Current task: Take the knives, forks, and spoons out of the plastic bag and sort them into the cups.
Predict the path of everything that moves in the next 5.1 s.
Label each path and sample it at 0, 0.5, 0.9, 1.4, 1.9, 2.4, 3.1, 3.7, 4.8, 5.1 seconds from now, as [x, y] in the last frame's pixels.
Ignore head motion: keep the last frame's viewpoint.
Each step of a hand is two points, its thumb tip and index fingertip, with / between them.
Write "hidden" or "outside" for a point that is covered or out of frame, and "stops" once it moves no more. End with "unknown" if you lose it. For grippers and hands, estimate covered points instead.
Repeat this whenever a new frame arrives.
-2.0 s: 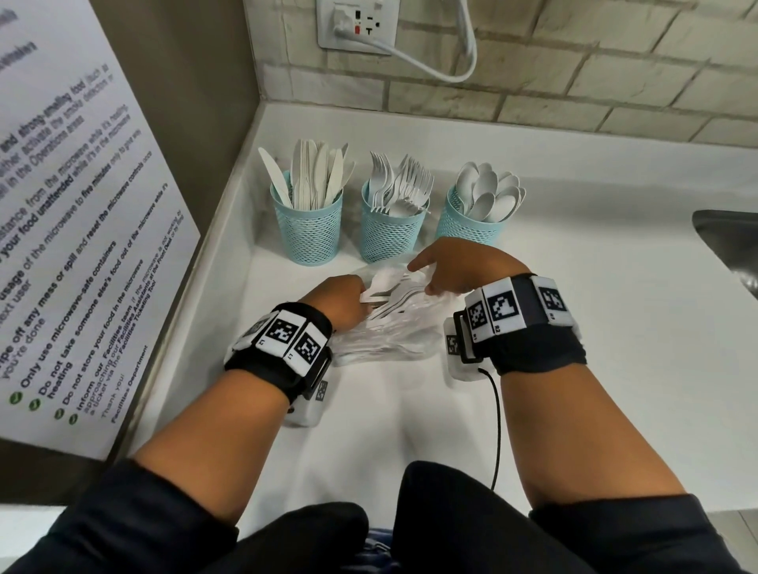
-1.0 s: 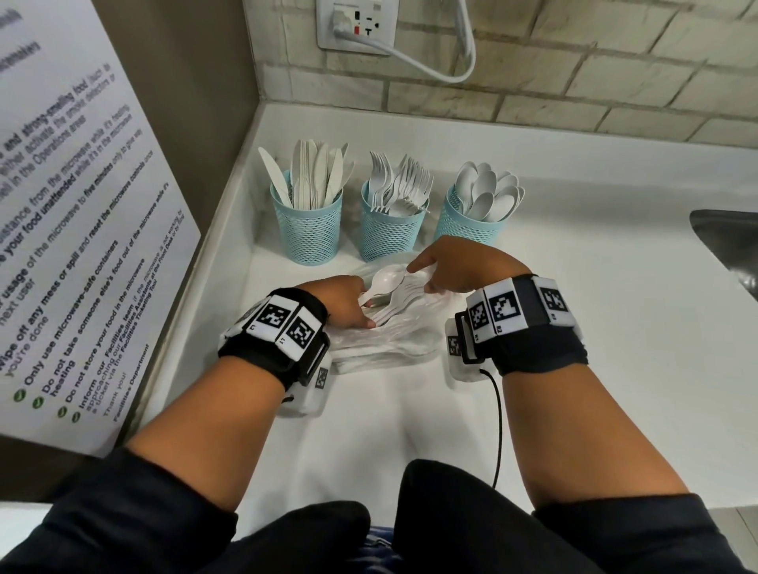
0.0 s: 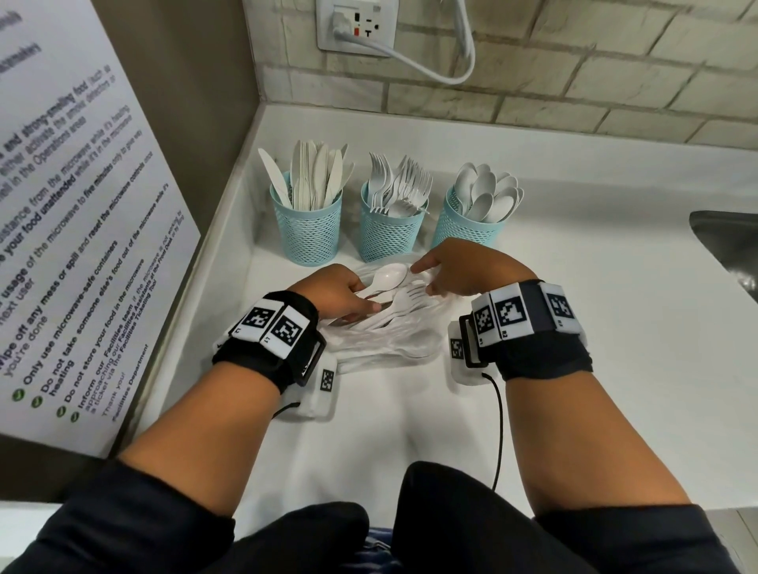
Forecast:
white plastic spoon: [370, 289] [357, 284] [353, 258] [353, 245] [346, 241] [345, 240] [306, 231] [300, 232] [483, 191] hidden
white plastic fork: hidden [387, 279] [398, 249] [386, 242] [431, 137] hidden hidden hidden hidden hidden
white plastic knife: hidden [378, 278] [368, 249] [365, 236] [360, 234] [355, 240] [359, 129] [331, 194] hidden hidden
left hand: [381, 307]/[363, 312] [388, 303]/[375, 306] [383, 244]/[400, 269] [373, 220]/[402, 249] [366, 217]/[387, 237] [360, 224]/[382, 226] [306, 202]/[332, 205] [266, 189]/[332, 209] [384, 316]/[377, 298] [383, 324]/[375, 305]
right hand: [428, 291]/[408, 267] [443, 283]/[415, 258] [408, 245]/[408, 214] [403, 188]/[422, 209] [469, 66]/[456, 85] [394, 162]/[398, 150] [397, 67]/[398, 53] [331, 150]/[325, 145] [513, 151]/[507, 158] [485, 171]/[489, 166]

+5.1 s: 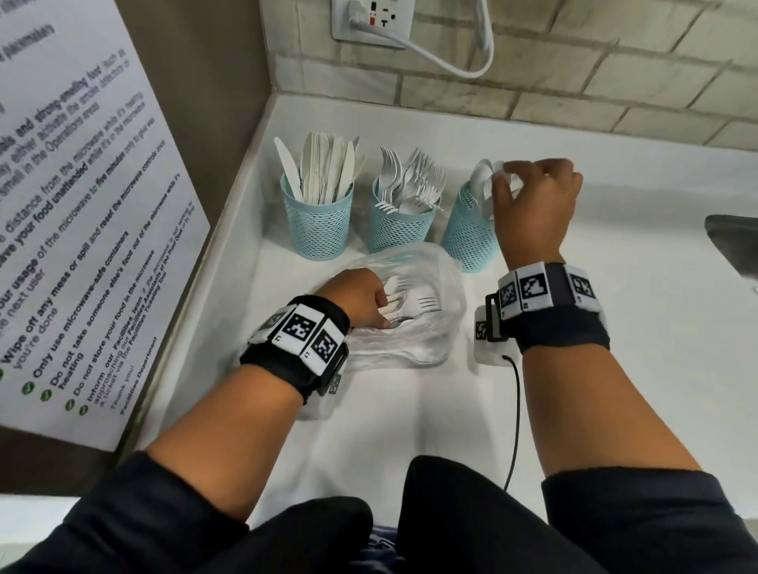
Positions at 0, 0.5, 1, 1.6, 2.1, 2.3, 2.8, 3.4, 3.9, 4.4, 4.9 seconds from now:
clear plastic cutlery bag: [409, 312] [409, 312] [399, 321] [399, 322] [404, 324] [405, 324] [407, 326] [401, 325] [379, 319] stops
white plastic spoon: hidden hidden hidden hidden hidden hidden hidden [397, 287] [400, 255] [518, 156] [490, 200]
bunch of white plastic forks: hidden hidden hidden [396, 288] [400, 297] [398, 296] [402, 301] [376, 274] [367, 251] stops
left hand: [392, 322]/[384, 302] [397, 317]/[380, 303] [390, 300]/[383, 290] [398, 296]/[384, 309] [407, 317]/[391, 314] [400, 319]/[396, 308] [408, 316]/[397, 317] [403, 283]/[407, 294] [399, 244]/[406, 244] [393, 226]/[411, 240] [394, 240]/[408, 242]
right hand: [501, 169]/[506, 164] [424, 272]/[415, 259] [443, 291]/[418, 254] [450, 287]/[428, 257] [454, 282]/[428, 256] [455, 286]/[430, 259] [457, 284]/[431, 258] [451, 275]/[430, 247] [417, 205]/[413, 227] [600, 85]/[576, 110] [508, 178]/[511, 180]

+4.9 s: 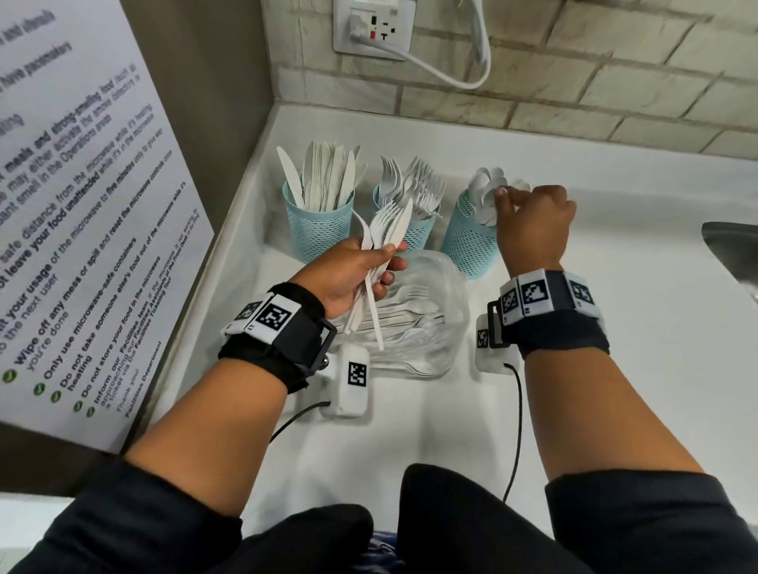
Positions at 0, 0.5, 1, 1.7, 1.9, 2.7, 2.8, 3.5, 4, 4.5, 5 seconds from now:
bunch of white plastic forks: [370, 258] [365, 256] [362, 248] [300, 247] [303, 246] [343, 241] [346, 236] [383, 233] [449, 144] [410, 198] hidden
bunch of white plastic knives: [386, 251] [391, 248] [389, 246] [357, 132] [335, 180] hidden hidden hidden hidden hidden hidden
left hand: [393, 246]/[407, 248] [399, 243]/[409, 244] [395, 229]/[406, 230] [312, 213]/[331, 222] [317, 227]/[322, 223] [364, 217]/[365, 219] [369, 214]/[367, 219] [390, 194]/[427, 230] [398, 285]/[389, 298] [383, 318]/[379, 289] [393, 318]/[376, 304]
right hand: [505, 185]/[508, 187] [422, 178]/[432, 160] [390, 197]/[397, 176] [373, 84]/[382, 79] [336, 137]/[343, 141] [350, 189]/[360, 193] [360, 188]/[372, 190] [390, 178]/[391, 163] [498, 96]/[491, 94] [412, 184]/[408, 176] [415, 299]/[418, 289]

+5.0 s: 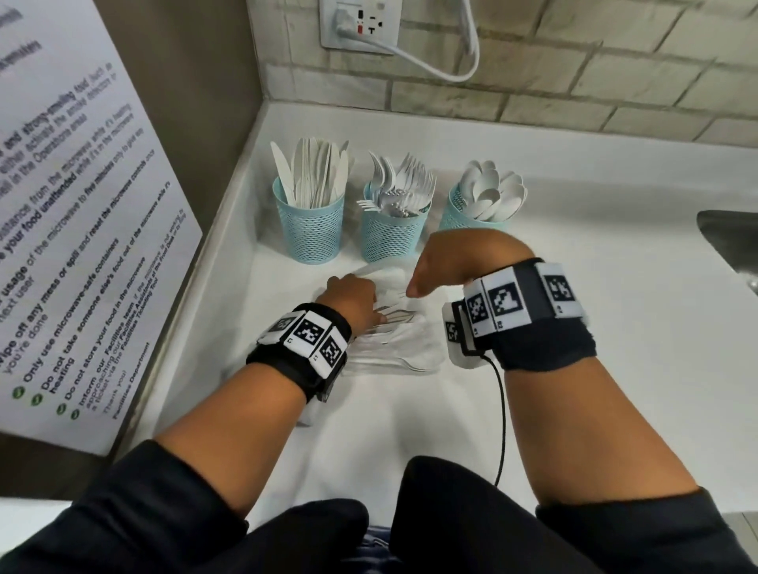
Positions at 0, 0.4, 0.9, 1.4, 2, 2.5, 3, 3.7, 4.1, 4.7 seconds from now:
clear plastic cutlery bag: [396, 324] [392, 323] [396, 321] [397, 320] [392, 325] [395, 308] stops
bunch of white plastic knives: hidden hidden hidden hidden [383, 283] [395, 260] [395, 257] [366, 116] [323, 179] hidden
white plastic spoon: hidden hidden hidden [399, 298] [386, 261] [392, 233] [378, 227] [296, 209] [295, 219] [337, 191]
white plastic fork: hidden hidden hidden hidden [372, 261] [376, 243] [362, 248] [287, 225] [279, 220] [321, 218]
left hand: [387, 314]/[369, 301] [381, 302]/[373, 291] [390, 312]/[373, 303] [386, 315]/[373, 308] [383, 283]/[387, 285] [400, 253]/[409, 249] [389, 243]/[403, 238] [305, 213]/[322, 219] [281, 207]/[314, 214] [331, 204]/[351, 204]
right hand: [407, 294]/[411, 285] [430, 296]/[412, 256] [436, 287]/[413, 241] [437, 288]/[419, 242] [447, 279]/[419, 247] [405, 221]/[413, 228] [401, 219]/[402, 217] [391, 82]/[411, 64] [332, 150]/[331, 139] [319, 140]/[329, 132]

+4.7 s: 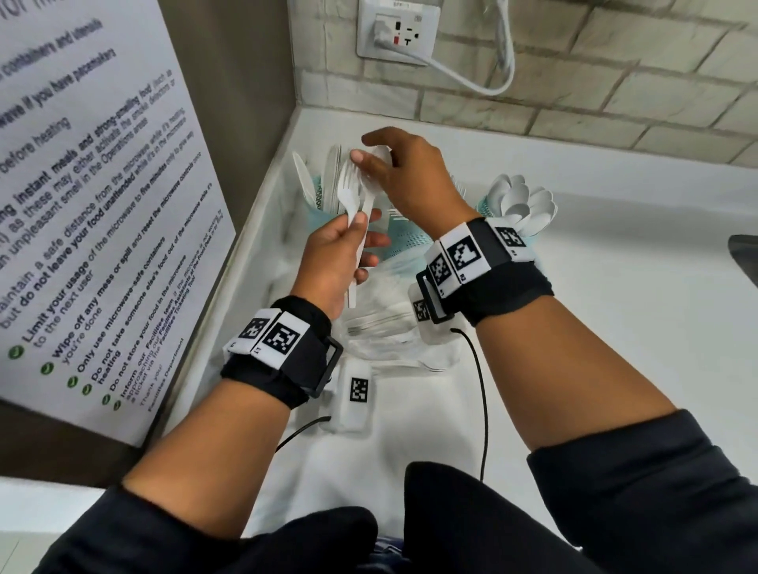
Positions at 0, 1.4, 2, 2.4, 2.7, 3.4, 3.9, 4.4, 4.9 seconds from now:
clear plastic cutlery bag: [393, 322] [393, 322] [393, 322] [393, 322] [393, 322] [412, 327] [413, 327] [417, 336] [414, 329]
white plastic spoon: [368, 199] [507, 206] hidden hidden hidden hidden hidden hidden hidden
white plastic fork: [352, 225] [409, 244] [452, 197] [442, 177] [419, 200] hidden hidden hidden hidden
left hand: [363, 211]/[383, 213] [415, 230]/[434, 230] [413, 241]/[431, 245] [409, 323]/[403, 312] [406, 324]/[397, 309] [408, 328]/[390, 308] [410, 342]/[399, 313] [420, 349]/[406, 321] [414, 323]/[401, 294]
right hand: [355, 148]/[364, 140] [517, 168]/[521, 160] [501, 120]/[488, 137] [464, 125]/[453, 131] [418, 183]/[416, 184] [434, 309]/[433, 293] [454, 323]/[438, 277] [445, 337]/[441, 298] [449, 329]/[439, 274]

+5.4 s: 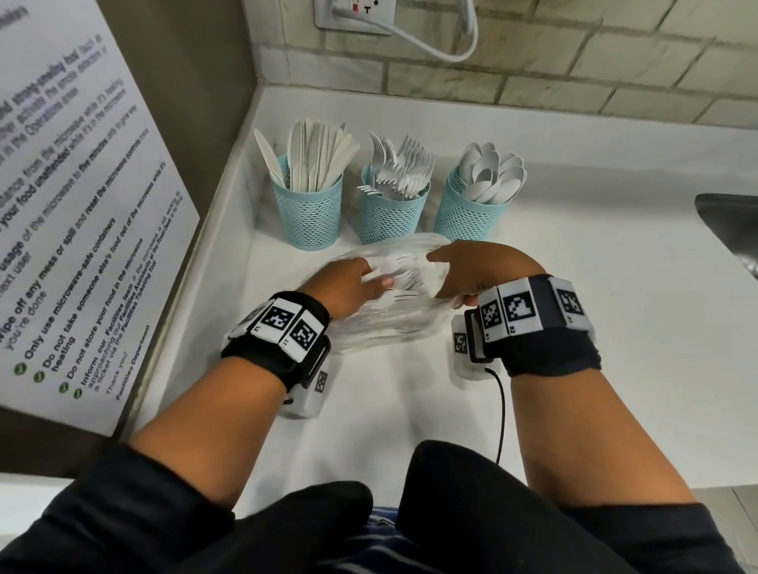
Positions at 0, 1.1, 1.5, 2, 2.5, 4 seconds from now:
clear plastic cutlery bag: [388, 301] [391, 301] [392, 301] [388, 302] [383, 311] [369, 304]
white plastic knife: hidden hidden hidden [383, 286] [384, 275] [364, 112]
white plastic spoon: hidden hidden [378, 276] [378, 275] [364, 276] [312, 215]
white plastic fork: hidden hidden hidden [378, 264] [366, 266] [294, 209]
left hand: [392, 283]/[372, 285] [373, 275]/[365, 280] [376, 291]/[365, 278] [379, 293]/[367, 287] [379, 280]/[385, 290] [300, 197]/[335, 212]
right hand: [438, 293]/[426, 250] [435, 303]/[422, 255] [435, 301]/[426, 257] [446, 274]/[421, 243] [440, 300]/[435, 298] [419, 52]/[408, 63]

